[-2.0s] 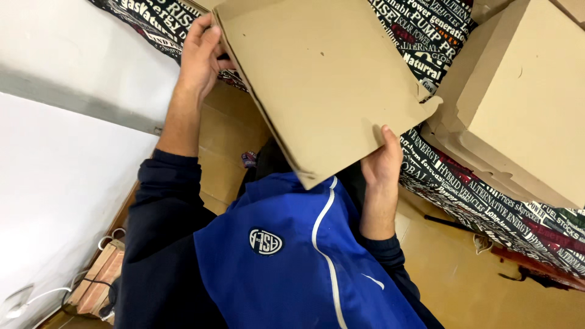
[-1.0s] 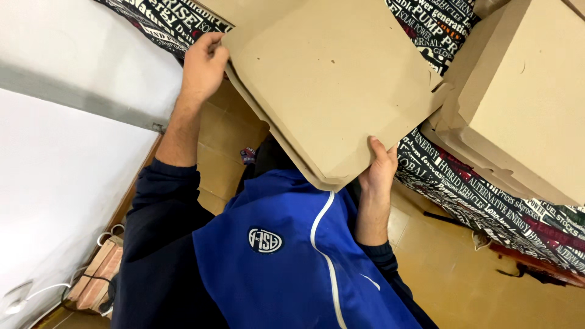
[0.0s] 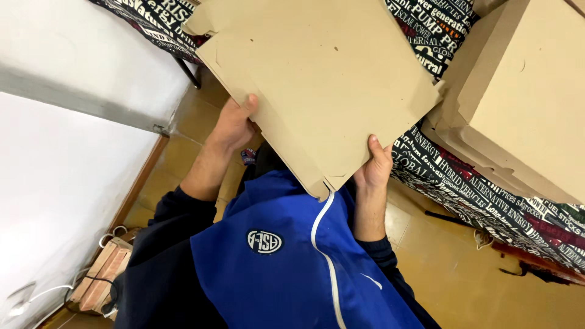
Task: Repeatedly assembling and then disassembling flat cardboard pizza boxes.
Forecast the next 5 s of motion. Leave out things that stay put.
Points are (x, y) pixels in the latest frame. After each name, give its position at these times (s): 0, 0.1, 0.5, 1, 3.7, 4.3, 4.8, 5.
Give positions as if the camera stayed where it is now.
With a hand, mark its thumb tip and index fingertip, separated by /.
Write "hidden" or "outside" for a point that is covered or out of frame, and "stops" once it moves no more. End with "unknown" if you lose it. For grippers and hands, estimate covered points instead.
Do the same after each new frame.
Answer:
brown cardboard pizza box: (318, 80) (317, 81) (294, 37) (250, 11) (256, 3) outside stops
brown cardboard pizza box: (532, 96) (532, 96) (532, 96) (532, 96) (532, 96) (532, 96) (548, 100) (516, 101)
left hand: (256, 90)/(266, 83) (264, 95)/(269, 86) (216, 30)/(214, 14) outside outside (345, 86)/(352, 73) (458, 154)/(464, 100) (421, 140)/(424, 95)
right hand: (373, 133)/(384, 123) (373, 133)/(384, 123) (377, 144)/(361, 120) (360, 147)/(348, 131) (345, 150)/(336, 141) (544, 192)/(560, 188) (536, 186)/(583, 194) (485, 191)/(534, 191)

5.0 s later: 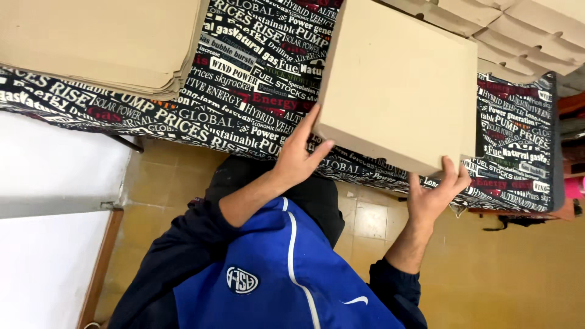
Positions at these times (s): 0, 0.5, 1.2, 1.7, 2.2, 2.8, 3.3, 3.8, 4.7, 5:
brown cardboard pizza box: (400, 87) (363, 92) (287, 109) (156, 97) (171, 113) (215, 107) (229, 110) (252, 108) (262, 114) (265, 116)
left hand: (331, 144)/(318, 105) (275, 122)/(274, 105) (89, 156)/(94, 126) (23, 166)/(7, 126) (49, 172)/(41, 141) (153, 165)/(145, 143) (125, 169)/(136, 148) (193, 172)/(173, 146) (200, 171)/(180, 141) (186, 177)/(185, 147)
right hand: (414, 170)/(448, 157) (379, 178)/(414, 171) (432, 178)/(429, 151) (301, 159)/(292, 160) (291, 164)/(286, 150) (291, 162)/(302, 148) (302, 164)/(315, 147) (346, 162)/(331, 144) (334, 168)/(344, 156) (332, 167)/(351, 162)

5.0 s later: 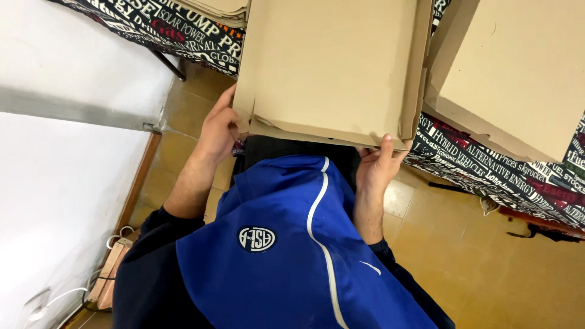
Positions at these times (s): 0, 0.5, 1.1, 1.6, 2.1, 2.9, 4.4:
brown cardboard pizza box: (331, 64) (328, 73) (318, 69) (316, 71) (299, 71) (348, 63) (387, 85)
left hand: (237, 116)/(240, 82) (238, 39)/(235, 19) outside outside outside (201, 61)/(222, 42) (258, 56)/(268, 46)
right hand: (389, 137)/(410, 135) (384, 153)/(414, 134) (386, 145)/(418, 135) (398, 139)/(421, 133) (333, 150)/(338, 141) (411, 110)/(426, 85) (437, 150)/(452, 135)

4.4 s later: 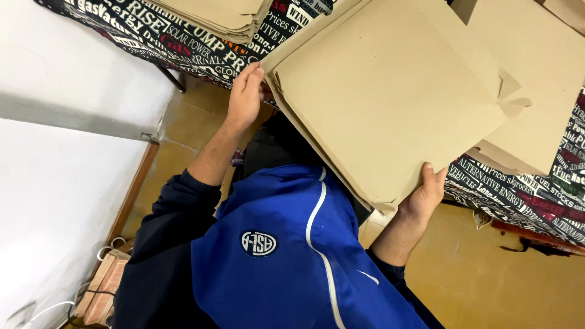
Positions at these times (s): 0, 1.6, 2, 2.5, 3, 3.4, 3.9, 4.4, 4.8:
brown cardboard pizza box: (384, 101) (363, 74) (343, 73) (261, 27) (228, 9) (213, 0) outside stops
brown cardboard pizza box: (539, 96) (539, 96) (539, 96) (539, 96) (539, 96) (539, 96) (539, 96) (552, 77) (569, 83)
left hand: (262, 71)/(271, 62) (280, 86)/(280, 79) (266, 73)/(267, 52) unknown
right hand: (430, 163)/(444, 148) (412, 155)/(412, 131) (429, 157)/(425, 123) (400, 134)/(396, 114) (397, 129)/(389, 114) (402, 136)/(399, 125) (522, 161)/(542, 159) (486, 160)/(523, 159) (497, 171)/(528, 170)

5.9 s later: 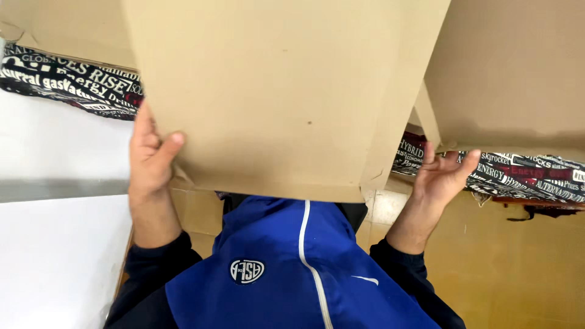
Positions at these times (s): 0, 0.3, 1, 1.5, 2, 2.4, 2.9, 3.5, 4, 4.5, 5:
brown cardboard pizza box: (320, 96) (252, 89) (286, 87) (283, 95) (277, 86) (294, 97) (294, 102) (289, 107) (296, 106) (330, 104) (301, 100)
left hand: (182, 134)/(161, 90) (119, 129)/(77, 81) (209, 95)/(211, 65) (216, 100)/(215, 82) (194, 85)/(187, 63) (231, 104)/(226, 83) (221, 111)/(211, 92) (204, 149)/(208, 135) (245, 133)/(229, 112) (232, 99)/(226, 72) (165, 60)/(175, 42)
right hand: (477, 153)/(471, 135) (399, 142)/(386, 129) (354, 154)/(356, 143) (361, 153)/(358, 144) (373, 151)/(356, 141) (375, 150)/(364, 132) (364, 155)/(372, 137) (359, 162)/(371, 145) (407, 164)/(395, 133) (386, 152)/(391, 140) (364, 150)/(378, 129)

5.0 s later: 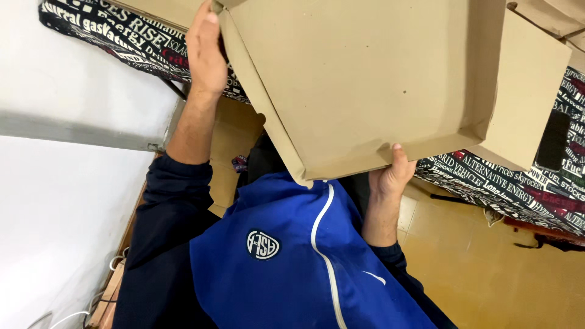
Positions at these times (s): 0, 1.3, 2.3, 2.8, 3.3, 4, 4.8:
brown cardboard pizza box: (366, 78) (413, 71) (409, 85) (396, 95) (418, 105) (414, 83) (398, 97)
left hand: (215, 14)/outside (306, 95)/(305, 65) (279, 70)/(281, 54) (282, 75)/(297, 66) (303, 102)/(312, 88) (308, 109)/(325, 92) (271, 49)/(297, 50)
right hand: (397, 146)/(415, 127) (410, 135)/(418, 132) (433, 143)/(443, 132) (444, 141)/(453, 128) (504, 146)/(549, 166) (423, 148)/(443, 131) (440, 161)/(454, 136)

